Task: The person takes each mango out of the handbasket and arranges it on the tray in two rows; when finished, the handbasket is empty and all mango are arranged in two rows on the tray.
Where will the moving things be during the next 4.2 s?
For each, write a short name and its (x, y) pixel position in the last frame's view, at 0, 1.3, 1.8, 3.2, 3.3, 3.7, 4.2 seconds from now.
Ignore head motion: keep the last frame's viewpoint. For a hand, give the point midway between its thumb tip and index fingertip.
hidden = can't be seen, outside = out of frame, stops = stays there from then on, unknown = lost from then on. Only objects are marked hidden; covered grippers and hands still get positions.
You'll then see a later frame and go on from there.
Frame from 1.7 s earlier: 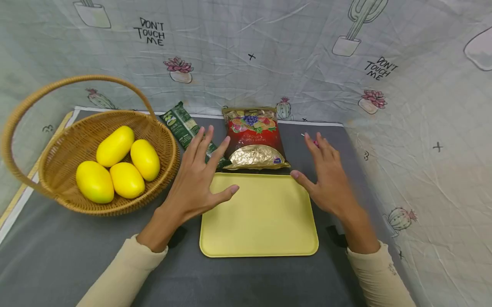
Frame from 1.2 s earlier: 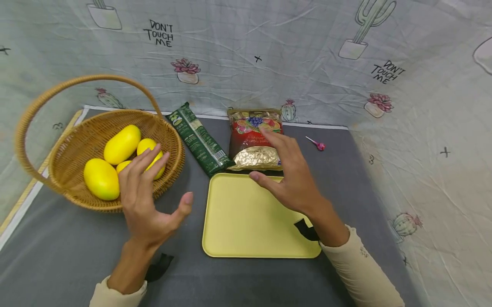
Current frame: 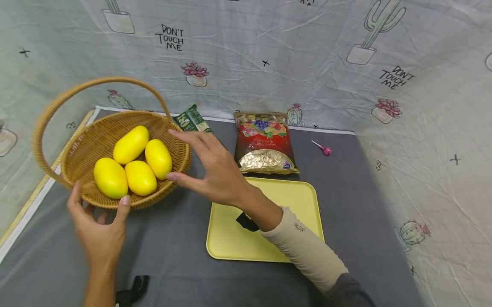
yellow mango: (158, 159) (157, 161) (158, 162) (166, 150) (171, 149) (198, 155) (224, 168)
left hand: (100, 190) (110, 198) stops
right hand: (168, 155) (142, 151) (145, 156) (158, 144) (165, 144) (194, 149) (222, 165)

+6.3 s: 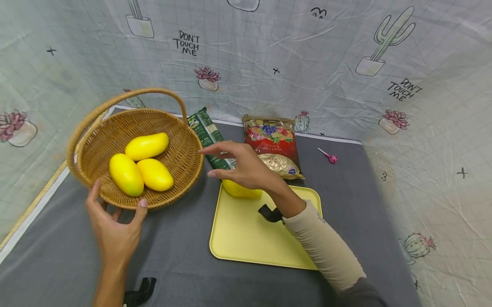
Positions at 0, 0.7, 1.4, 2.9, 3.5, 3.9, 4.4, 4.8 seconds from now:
yellow mango: (155, 175) (155, 175) (155, 175) (161, 163) (186, 157) (211, 162) (248, 171) (273, 180)
right hand: (203, 164) (149, 164) (142, 171) (153, 161) (181, 156) (208, 163) (246, 174) (273, 183)

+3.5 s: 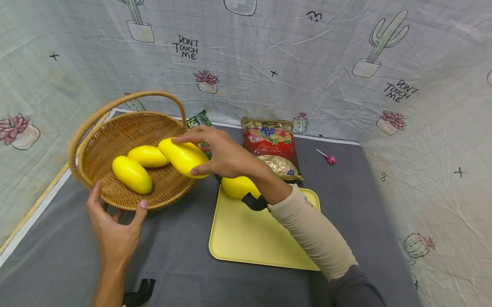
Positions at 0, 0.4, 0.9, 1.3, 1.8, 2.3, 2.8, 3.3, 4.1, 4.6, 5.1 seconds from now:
yellow mango: (184, 158) (209, 163) (245, 172) (270, 180) (292, 191) (295, 194) stops
right hand: (180, 157) (207, 164) (244, 175) (271, 183) (291, 193) (295, 198) (286, 184) (245, 164) (167, 154) (143, 152) (138, 152)

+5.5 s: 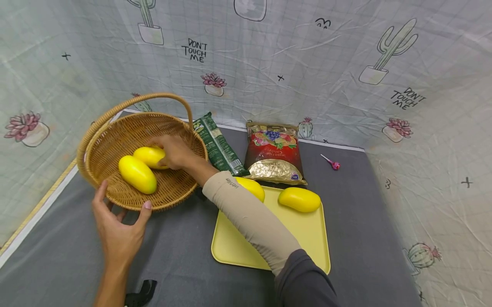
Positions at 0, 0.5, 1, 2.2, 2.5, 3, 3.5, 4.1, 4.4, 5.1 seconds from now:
yellow mango: (155, 158) (155, 160) (158, 157) (206, 166) (225, 177) (240, 205) (243, 220) (240, 220) (241, 217) (250, 216)
right hand: (148, 155) (150, 157) (155, 153) (210, 164) (228, 176) (243, 203) (244, 217) (244, 215) (246, 212) (201, 186)

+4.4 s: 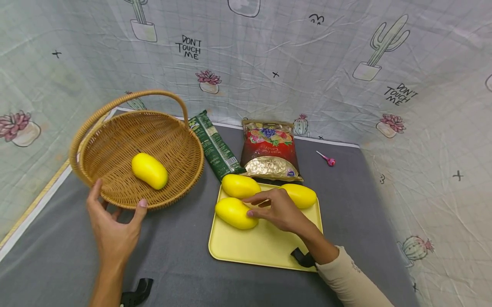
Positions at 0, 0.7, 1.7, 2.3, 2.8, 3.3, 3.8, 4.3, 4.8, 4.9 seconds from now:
yellow mango: (150, 171) (150, 171) (150, 171) (150, 172) (151, 181) (147, 185) (152, 177) (178, 173) (211, 177) (217, 178)
right hand: (242, 208) (197, 183) (132, 162) (134, 167) (137, 179) (131, 181) (134, 171) (151, 168) (193, 175) (202, 178)

